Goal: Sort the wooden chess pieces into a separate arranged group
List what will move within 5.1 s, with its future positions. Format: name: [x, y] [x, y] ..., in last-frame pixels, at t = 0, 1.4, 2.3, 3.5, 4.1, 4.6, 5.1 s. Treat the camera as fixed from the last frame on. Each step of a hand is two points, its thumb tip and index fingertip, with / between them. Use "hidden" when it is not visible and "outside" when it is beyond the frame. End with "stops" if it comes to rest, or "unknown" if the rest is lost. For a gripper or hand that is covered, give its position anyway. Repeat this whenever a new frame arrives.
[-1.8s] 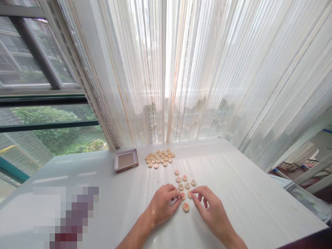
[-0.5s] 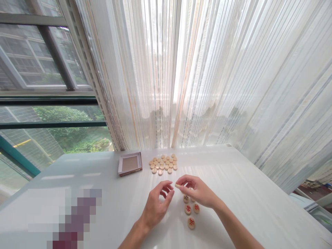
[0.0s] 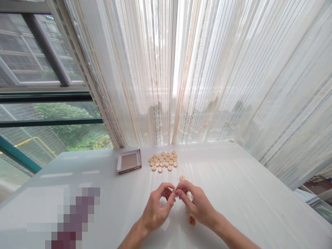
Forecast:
round wooden chess piece with red character: [175, 192] [170, 183] [174, 189] [170, 186] [173, 189] stops
left hand: [176, 195]/[175, 190] [171, 186]/[169, 180] [176, 194]/[177, 186] [172, 186]/[170, 184] [174, 189]/[172, 188] [176, 192]/[175, 190] [176, 191]/[175, 189]
right hand: [179, 191]/[176, 194] [195, 171]/[190, 171] [179, 192]/[177, 191] [190, 200]/[187, 201] [189, 191]/[186, 191] [188, 186]/[183, 183] [188, 182]/[181, 179]

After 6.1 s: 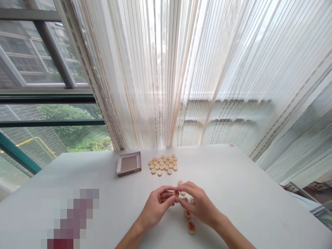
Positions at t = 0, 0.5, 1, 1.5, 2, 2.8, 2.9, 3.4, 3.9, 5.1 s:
left hand: [176, 197]/[177, 190] [175, 194]/[176, 191] [176, 196]/[177, 190] [174, 192]/[174, 192] [176, 195]/[176, 192] [172, 188]/[170, 188] [172, 188]/[170, 188] [174, 191]/[173, 190] [175, 193]/[174, 192] [173, 191]/[170, 190]
right hand: [180, 199]/[175, 190] [179, 199]/[175, 192] [180, 195]/[177, 194] [175, 200]/[173, 195] [177, 199]/[175, 197] [186, 187]/[178, 184] [186, 187]/[178, 185] [181, 198]/[177, 188] [183, 194]/[178, 190] [187, 191]/[180, 188]

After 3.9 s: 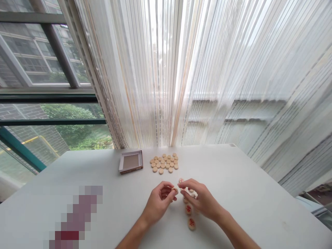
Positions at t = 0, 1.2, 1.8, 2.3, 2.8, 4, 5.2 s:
round wooden chess piece with red character: [175, 191] [172, 189] [172, 190] [177, 193] [177, 192] [176, 196] [177, 200]
left hand: [176, 191]/[174, 190] [174, 189]/[171, 188] [174, 189]/[173, 187] [178, 194]/[178, 190] [179, 198]/[181, 191] [176, 197]/[178, 194] [177, 204]/[179, 202]
right hand: [184, 192]/[178, 188] [187, 189]/[180, 186] [188, 186]/[182, 181] [180, 196]/[178, 194] [179, 191]/[178, 194] [191, 179]/[192, 183] [192, 174]/[190, 176]

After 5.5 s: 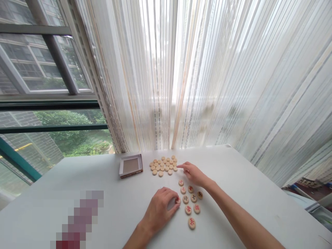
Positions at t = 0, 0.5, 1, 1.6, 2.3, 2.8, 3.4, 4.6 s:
round wooden chess piece with red character: [175, 169] [183, 171] [185, 171] [177, 191] [178, 191] [177, 190] [176, 194] [177, 191]
left hand: [178, 203]/[180, 200] [177, 201]/[179, 200] [176, 200]/[178, 197] [175, 193]/[176, 193] [177, 197]/[179, 188] [176, 194]/[178, 189] [175, 193]/[176, 194] [177, 197]/[178, 192]
right hand: [185, 170]/[177, 167] [187, 173]/[187, 173] [185, 172]/[184, 171] [180, 190]/[177, 192] [178, 193]/[179, 192] [179, 194]/[177, 191] [178, 200]/[176, 196] [178, 193]/[178, 194]

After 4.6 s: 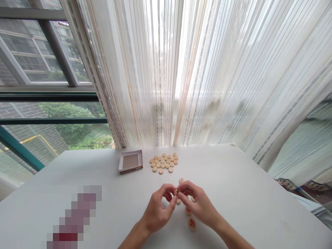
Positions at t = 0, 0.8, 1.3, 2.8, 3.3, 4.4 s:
round wooden chess piece with red character: [176, 192] [177, 190] [177, 192] [175, 178] [177, 187] [177, 189]
left hand: [177, 197]/[178, 192] [177, 196]/[178, 190] [177, 194]/[177, 191] [180, 178]/[179, 176] [180, 186]/[179, 187] [180, 186]/[179, 188]
right hand: [178, 193]/[178, 194] [179, 193]/[178, 192] [179, 194]/[177, 194] [194, 180]/[186, 178] [191, 184]/[183, 184] [185, 187]/[181, 182]

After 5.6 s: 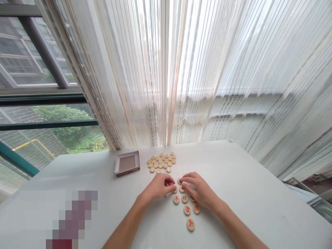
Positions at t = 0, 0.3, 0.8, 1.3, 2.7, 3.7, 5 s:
round wooden chess piece with black character: [152, 169] [152, 169] [152, 170] [150, 175] [173, 192] stops
left hand: [176, 188]/[175, 186] [176, 184]/[175, 186] [151, 170]/[153, 168] [152, 176]/[154, 173] [172, 194]/[173, 190] [176, 199]/[177, 191] [171, 194]/[173, 189]
right hand: [183, 185]/[178, 182] [184, 184]/[179, 182] [187, 181]/[182, 178] [187, 180]/[182, 180] [176, 197]/[170, 189] [177, 191]/[174, 193] [175, 196]/[172, 192]

